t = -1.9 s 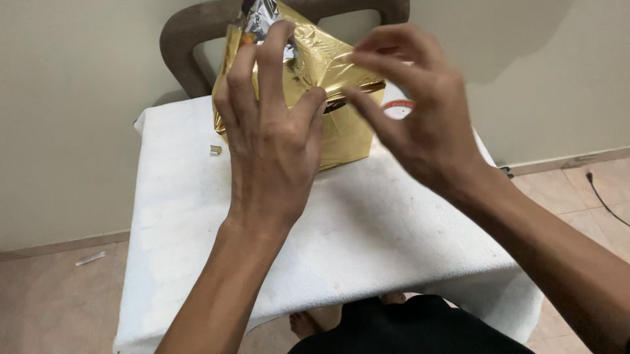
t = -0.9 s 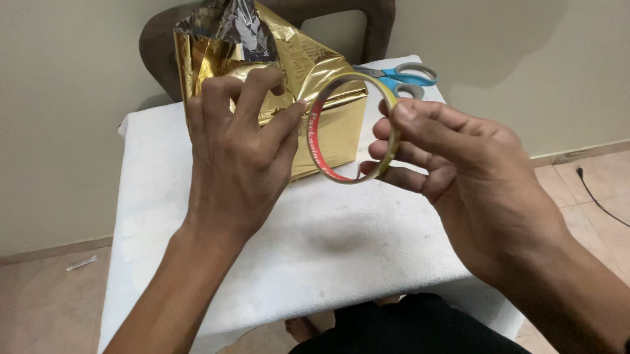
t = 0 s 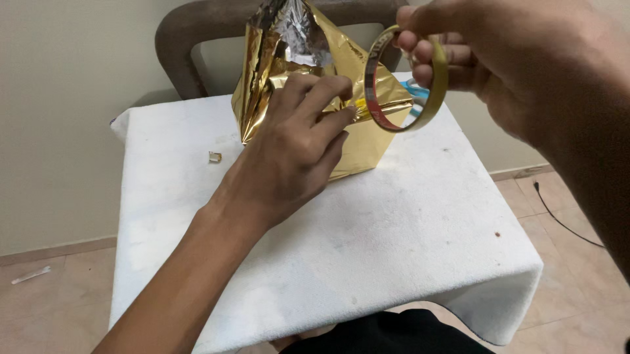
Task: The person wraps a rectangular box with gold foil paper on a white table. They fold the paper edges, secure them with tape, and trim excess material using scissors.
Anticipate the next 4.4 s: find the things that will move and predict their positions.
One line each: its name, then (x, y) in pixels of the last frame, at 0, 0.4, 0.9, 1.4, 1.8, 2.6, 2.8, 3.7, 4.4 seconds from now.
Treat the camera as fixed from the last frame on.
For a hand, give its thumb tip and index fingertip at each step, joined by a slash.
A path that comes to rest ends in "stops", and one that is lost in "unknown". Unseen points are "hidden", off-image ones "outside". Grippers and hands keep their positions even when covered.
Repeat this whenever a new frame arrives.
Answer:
yellow tape roll with red core: (406, 79) (400, 74) (401, 99) (420, 81) (391, 79) (392, 74) (388, 72) (405, 88) (397, 134)
left hand: (344, 139)/(354, 114) (347, 142)/(355, 113) (349, 143)/(354, 116) (349, 143)/(353, 117) (349, 145)/(359, 112) (356, 148)/(363, 118) (359, 148)/(365, 118) (354, 143)/(358, 114) (389, 141)/(355, 116)
right hand: (407, 22)/(406, 28) (415, 13)/(411, 16) (415, 34)/(401, 46) (450, 10)/(429, 32) (391, 13)/(386, 27) outside/(390, 26) (406, 19)/(371, 31) (448, 36)/(433, 30) (424, 153)/(408, 137)

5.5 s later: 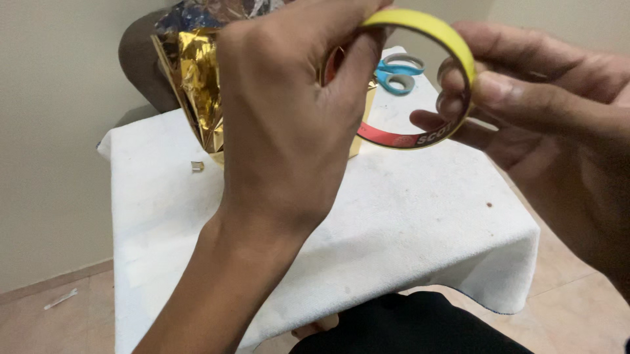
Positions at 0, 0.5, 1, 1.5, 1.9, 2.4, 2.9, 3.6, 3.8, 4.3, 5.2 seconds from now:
yellow tape roll with red core: (400, 79) (480, 57) (478, 58) (444, 97) (440, 116) (439, 109) (438, 100) (433, 100) (430, 98) (427, 96) (419, 104)
left hand: (378, 29)/(393, 12) outside/(455, 3) outside (429, 32)/(447, 1) (422, 66)/(444, 30) (420, 52)/(450, 20) (412, 39)/(437, 12) (408, 42)/(430, 11) (402, 40)/(426, 8) (400, 37)/(424, 2) (400, 48)/(419, 16)
right hand: (486, 81)/(444, 40) (557, 46)/(508, 14) (553, 73)/(499, 19) (498, 122)/(455, 83) (493, 123)/(450, 129) (502, 100)/(422, 129) (507, 99)/(420, 99) (496, 90)/(404, 89) (487, 90)/(399, 91) (483, 84)/(391, 89) (475, 113)/(389, 106)

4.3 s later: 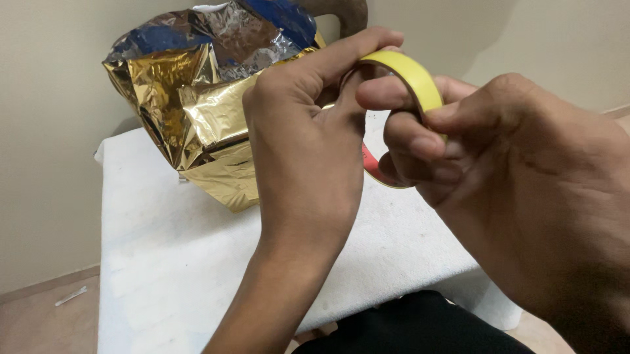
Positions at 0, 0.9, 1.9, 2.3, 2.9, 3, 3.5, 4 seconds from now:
yellow tape roll with red core: (396, 119) (389, 125) (394, 130) (405, 154) (379, 144) (368, 139) (406, 136) (398, 127)
blue-handled scissors: (384, 80) (384, 80) (384, 80) (384, 80) (384, 80) (420, 72) (424, 87) (539, 97)
left hand: (370, 61)/(393, 27) (371, 71)/(390, 40) (388, 111)/(386, 110) (369, 67)/(366, 79) (422, 18)/(401, 31) (417, 23)/(399, 39) (430, 7)/(409, 25) (421, 4)/(401, 23)
right hand: (445, 112)/(362, 112) (441, 138)/(363, 126) (401, 152)/(363, 114) (420, 160)/(410, 197) (443, 81)/(428, 102) (419, 70)/(413, 60) (406, 104)/(410, 105) (484, 142)/(487, 143)

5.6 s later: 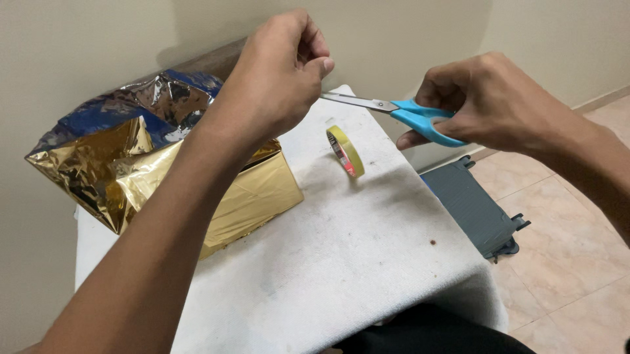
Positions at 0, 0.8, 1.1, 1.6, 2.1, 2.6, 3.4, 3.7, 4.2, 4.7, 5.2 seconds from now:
yellow tape roll with red core: (345, 151) (342, 132) (342, 132) (342, 132) (342, 132) (342, 132) (407, 73) (422, 69) (399, 101) (386, 99) (379, 91)
blue-handled scissors: (402, 110) (369, 192) (353, 179) stops
strip of clear tape: hidden hidden hidden (311, 55) (280, 35) (277, 41) (263, 49) stops
left hand: (327, 57)/(317, 60) outside/(246, 15) outside/(255, 20) (290, 38)/(277, 38) (128, 32)/(113, 76) (105, 14)/(101, 87) (361, 75)/(377, 77) (392, 55)/(430, 61) (383, 67)/(412, 97) (355, 48)/(378, 83) (320, 39)/(354, 42)
right hand: (408, 146)/(434, 122) (393, 219)/(396, 177) (378, 179)/(383, 163) (326, 58)/(326, 65) (281, 21)/(294, 36) (291, 27)/(308, 56) (422, 59)/(428, 47) (446, 54)/(455, 40) (412, 74)/(423, 51) (447, 87)/(405, 98) (462, 93)/(407, 88)

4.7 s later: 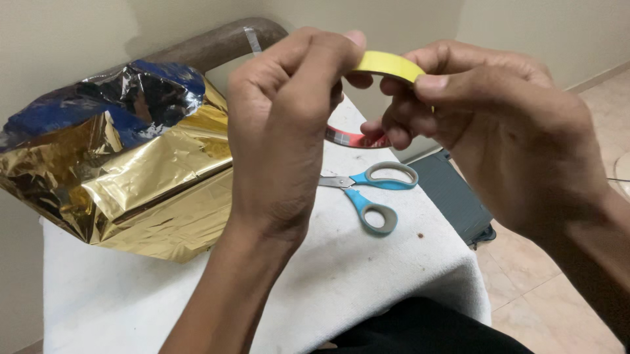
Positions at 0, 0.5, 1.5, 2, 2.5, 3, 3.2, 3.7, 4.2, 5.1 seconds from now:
yellow tape roll with red core: (374, 99) (367, 91) (376, 113) (372, 115) (363, 119) (371, 114) (369, 114) (371, 114) (366, 100) (385, 103)
left hand: (342, 46)/(367, 85) (304, 36)/(341, 40) (347, 63)/(365, 118) (346, 64)/(359, 117) (337, 64)/(339, 124) (346, 60)/(339, 122) (351, 54)/(347, 115) (364, 47)/(375, 99) (305, 46)/(327, 98) (350, 36)/(352, 132)
right hand: (439, 90)/(395, 100) (456, 96)/(398, 90) (453, 90)/(392, 89) (450, 84)/(388, 88) (439, 86)/(388, 100) (444, 78)/(386, 74) (445, 78)/(385, 74) (437, 68)/(378, 76) (436, 64)/(376, 49) (419, 65)/(413, 86)

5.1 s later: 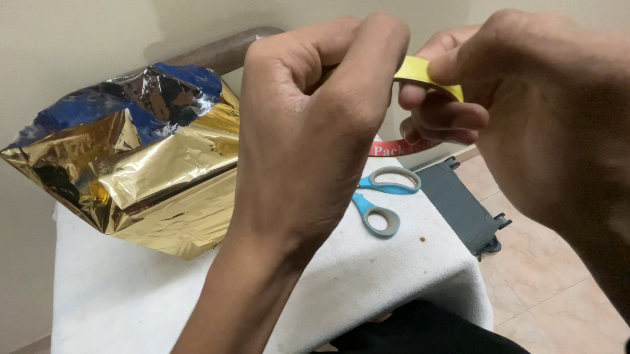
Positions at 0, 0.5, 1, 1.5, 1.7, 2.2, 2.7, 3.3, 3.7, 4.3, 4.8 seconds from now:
yellow tape roll with red core: (406, 106) (407, 110) (404, 111) (411, 106) (421, 95) (431, 85) (440, 86) (425, 95) (421, 105) (421, 98) (446, 58)
left hand: (389, 38)/(385, 130) (401, 46)/(412, 121) (403, 43)/(396, 134) (390, 74)/(400, 133) (391, 46)/(419, 117) (379, 23)/(395, 109) (404, 40)/(438, 118) (406, 13)/(455, 88) (409, 30)/(439, 110) (398, 35)/(433, 108) (423, 49)/(471, 92)
right hand: (445, 69)/(437, 90) (459, 56)/(431, 98) (454, 63)/(424, 100) (465, 60)/(436, 92) (496, 34)/(456, 70) (517, 14)/(486, 67) (495, 46)/(489, 64) (484, 56)/(471, 82) (490, 52)/(465, 90) (485, 44)/(457, 79) (480, 65)/(475, 79)

